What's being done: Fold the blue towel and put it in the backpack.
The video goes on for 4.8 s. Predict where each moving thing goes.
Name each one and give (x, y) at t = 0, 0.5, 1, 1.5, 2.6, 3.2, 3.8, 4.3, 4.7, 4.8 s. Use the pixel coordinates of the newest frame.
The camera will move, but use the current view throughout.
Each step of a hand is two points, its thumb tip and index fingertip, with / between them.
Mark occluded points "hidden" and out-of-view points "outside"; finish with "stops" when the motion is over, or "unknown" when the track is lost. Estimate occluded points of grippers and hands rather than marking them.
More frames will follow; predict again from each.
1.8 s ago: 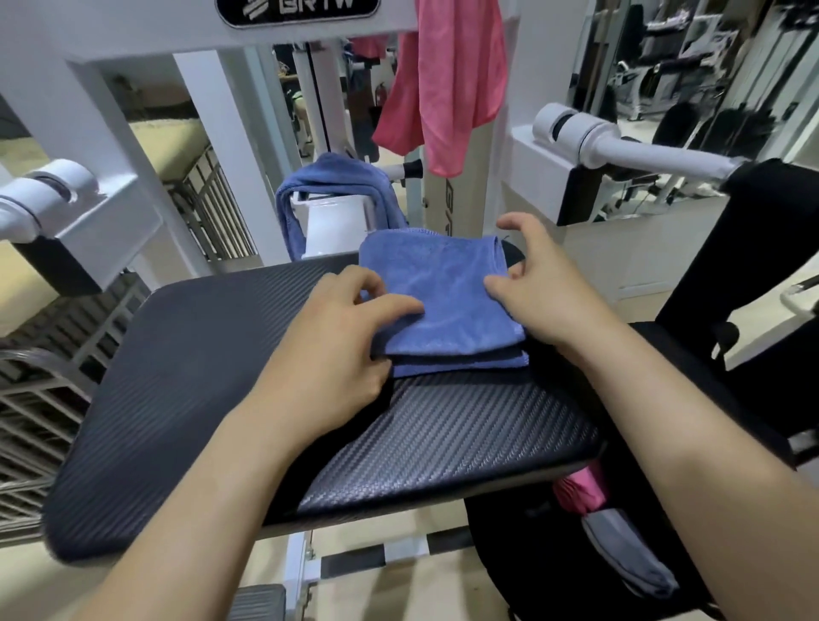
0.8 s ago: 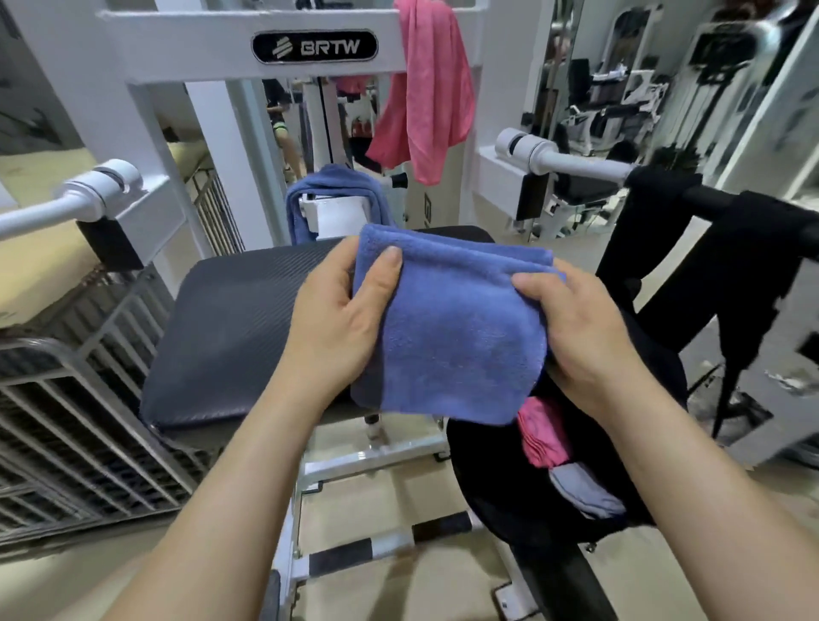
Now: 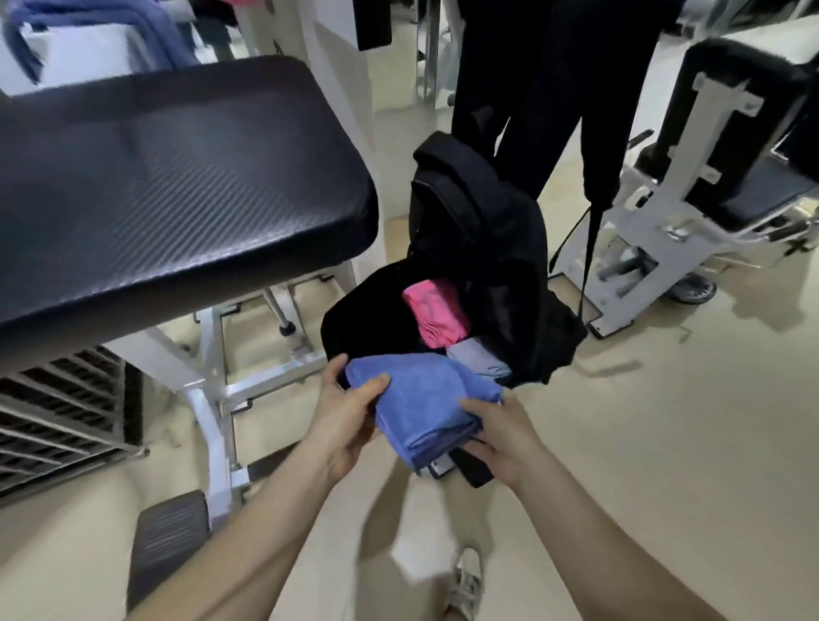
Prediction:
blue towel: (425, 403) (435, 321) (441, 319) (445, 335) stops
blue towel: (115, 15) (115, 15) (115, 15) (115, 15) (115, 15) (95, 13) (11, 51) outside outside outside
left hand: (389, 382)/(360, 355) (417, 319)/(420, 287) (441, 332)/(440, 316) (429, 347)/(425, 327) outside/(18, 34) (103, 35)/(90, 3) outside outside outside outside
right hand: (458, 405)/(461, 388) (454, 332)/(450, 315) (442, 353)/(434, 342) (451, 356)/(445, 343) (82, 61)/(87, 4) outside outside outside outside outside

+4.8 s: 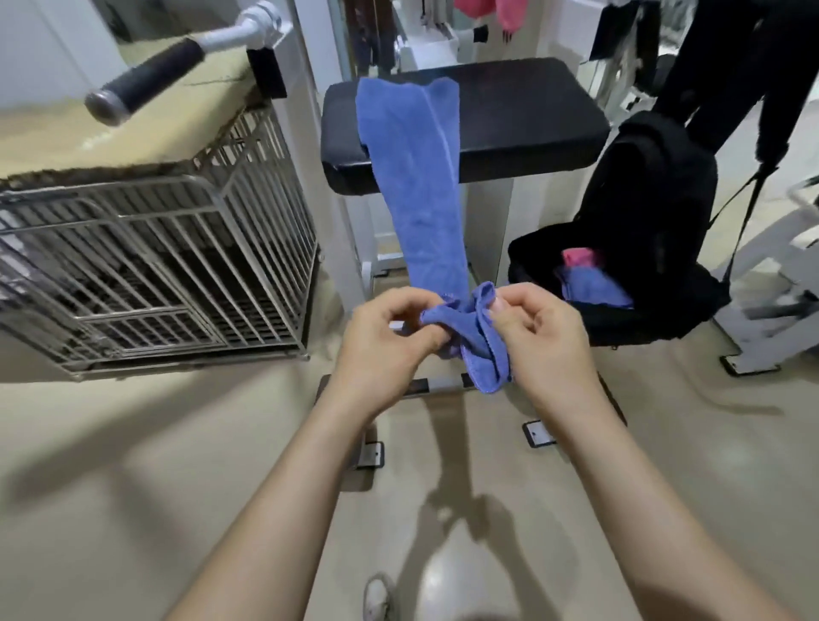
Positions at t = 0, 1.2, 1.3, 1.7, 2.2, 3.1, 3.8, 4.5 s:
blue towel: (433, 230) outside outside (1, 332) (65, 310) (74, 321) (28, 356) (345, 274)
left hand: (441, 334)/(449, 320) outside outside outside/(14, 306) (30, 307)/(27, 301) (15, 315)/(15, 311) outside (230, 180)/(232, 196)
right hand: (491, 297)/(483, 314) outside outside (78, 315)/(85, 326) (161, 267)/(151, 255) (198, 289)/(195, 285) (185, 245)/(202, 267) (472, 200)/(464, 181)

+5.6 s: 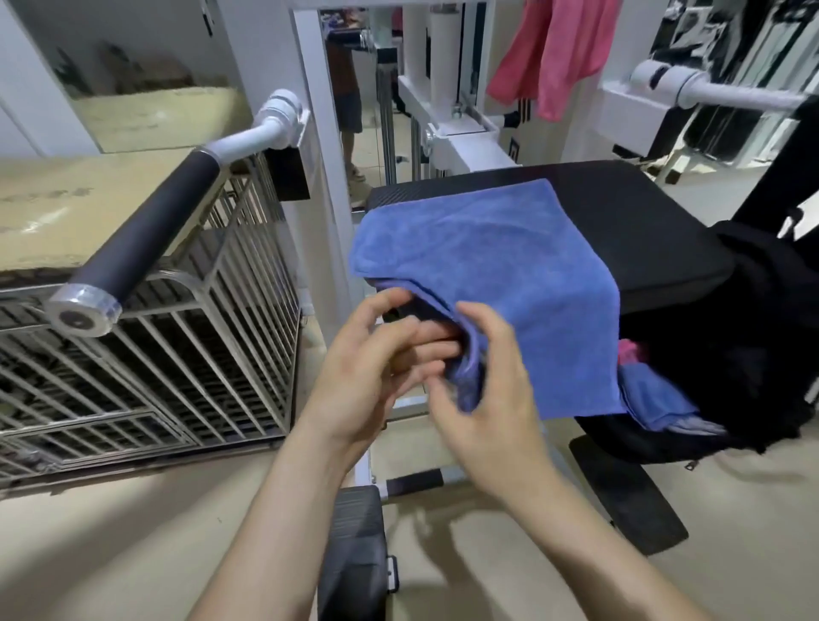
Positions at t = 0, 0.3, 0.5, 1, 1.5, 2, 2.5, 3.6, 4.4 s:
blue towel: (505, 282) (491, 266) (493, 266) (517, 241) (505, 219) (569, 242) (751, 495) (528, 287) (532, 275)
left hand: (416, 328)/(423, 300) (448, 333)/(469, 293) (461, 320)/(468, 302) (486, 295)/(497, 291) (494, 267)/(503, 264) (525, 157)/(551, 140) unknown
right hand: (430, 377)/(452, 305) (492, 306)/(453, 324) (493, 302)/(454, 323) (481, 311)/(464, 292) (486, 276)/(461, 268) (677, 318)/(656, 295) outside/(760, 355) (608, 223)/(606, 209) (583, 196)/(595, 190)

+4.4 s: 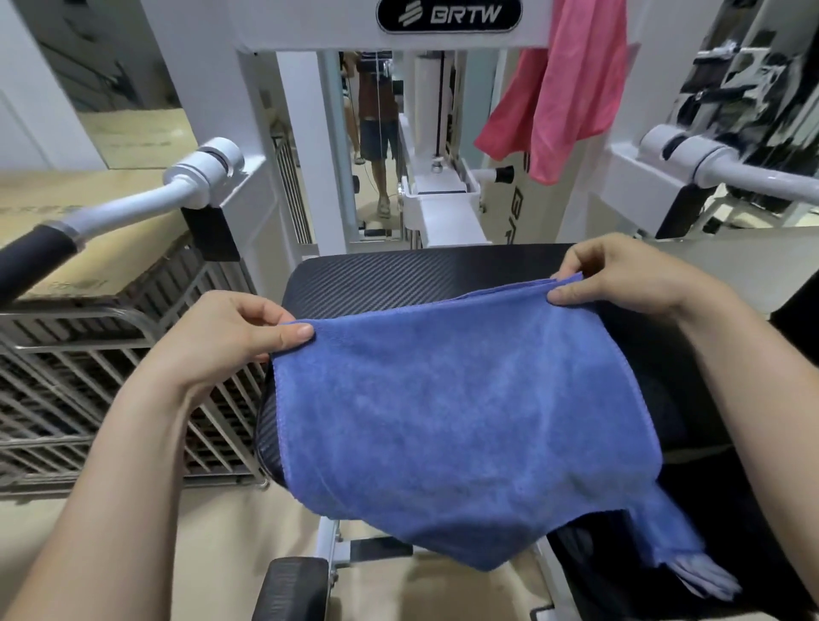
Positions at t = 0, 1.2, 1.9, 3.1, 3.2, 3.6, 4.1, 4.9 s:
blue towel: (461, 410) (483, 337) (482, 366) (476, 369) (477, 367) (499, 377) (489, 398) (482, 390)
left hand: (320, 329)/(307, 336) (319, 410)/(350, 407) (358, 253)/(352, 223) (348, 241)/(355, 233) (349, 232)/(355, 230) (335, 295)/(342, 281) (326, 450)/(331, 452) (380, 347)/(329, 335)
right hand: (549, 301)/(564, 296) (643, 393)/(649, 399) (569, 244)/(567, 207) (558, 246)/(552, 239) (564, 235)/(555, 235) (668, 312)/(662, 299) (694, 443)/(684, 451) (592, 344)/(650, 313)

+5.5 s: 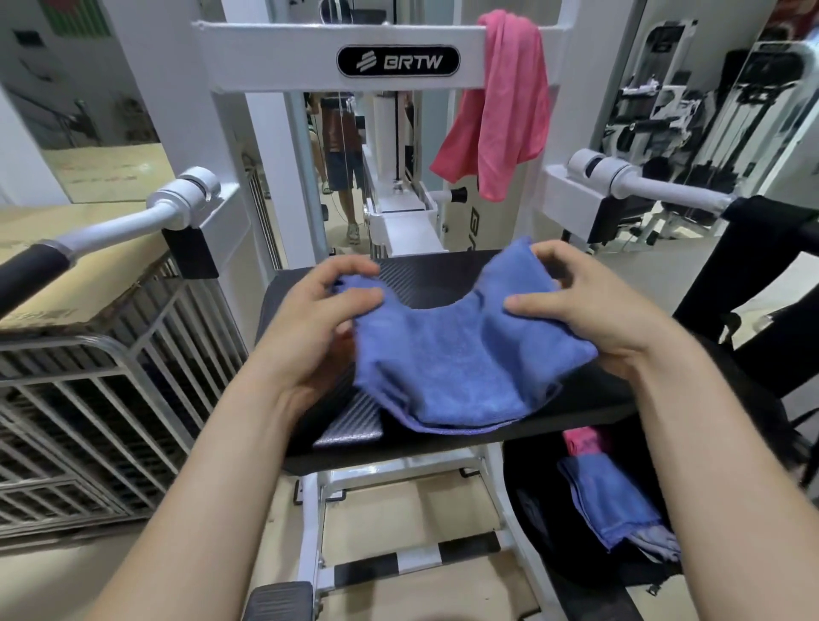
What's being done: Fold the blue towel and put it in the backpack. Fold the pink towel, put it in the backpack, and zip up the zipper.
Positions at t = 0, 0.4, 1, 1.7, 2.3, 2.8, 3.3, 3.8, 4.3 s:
blue towel: (461, 356) (468, 336) (457, 340) (581, 433) (598, 521) (606, 470) (614, 460) (615, 446) (617, 476)
left hand: (396, 314)/(386, 276) (462, 279)/(468, 270) (436, 231)/(441, 250) (553, 356)/(549, 339) (591, 514)/(582, 478) (594, 460)/(587, 452) (597, 443)/(588, 426) (603, 436)/(598, 434) (651, 338)/(673, 339)
right hand: (502, 311)/(508, 270) (469, 310)/(461, 258) (476, 296)/(447, 250) (627, 368)/(606, 328) (620, 538)/(637, 496) (606, 498)/(614, 466) (587, 493)/(587, 473) (625, 470)/(614, 443) (678, 328)/(666, 303)

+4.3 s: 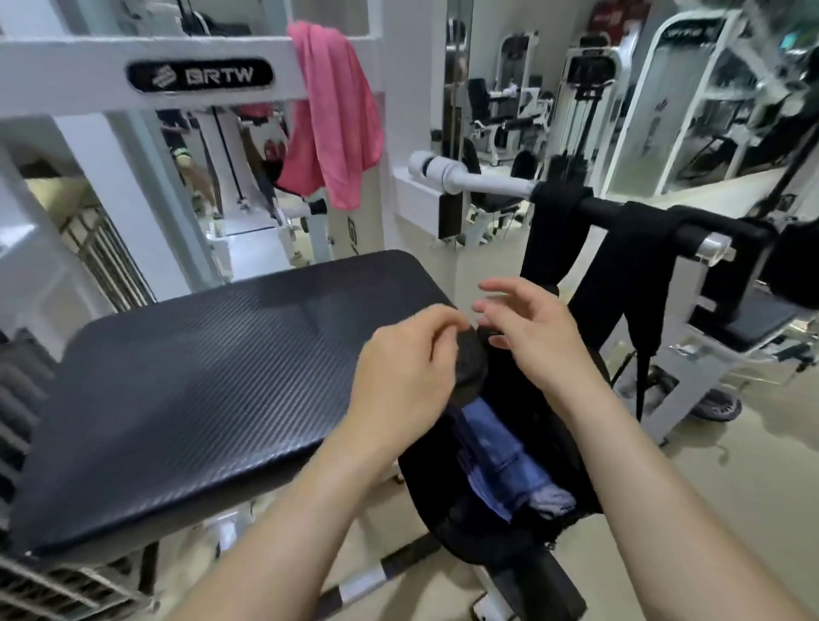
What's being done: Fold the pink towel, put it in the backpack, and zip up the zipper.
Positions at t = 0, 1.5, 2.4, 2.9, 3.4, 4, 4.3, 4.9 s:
pink towel: (330, 115) (327, 140) outside outside outside outside (240, 511) (257, 414)
left hand: (451, 324)/(471, 321) (328, 188)/(338, 193) (550, 455)/(588, 502) outside outside outside outside (116, 361)/(130, 350)
right hand: (486, 308)/(473, 287) (331, 161)/(327, 161) outside/(579, 570) outside outside (369, 483)/(352, 481) (358, 280)/(338, 278) (325, 298)/(319, 300)

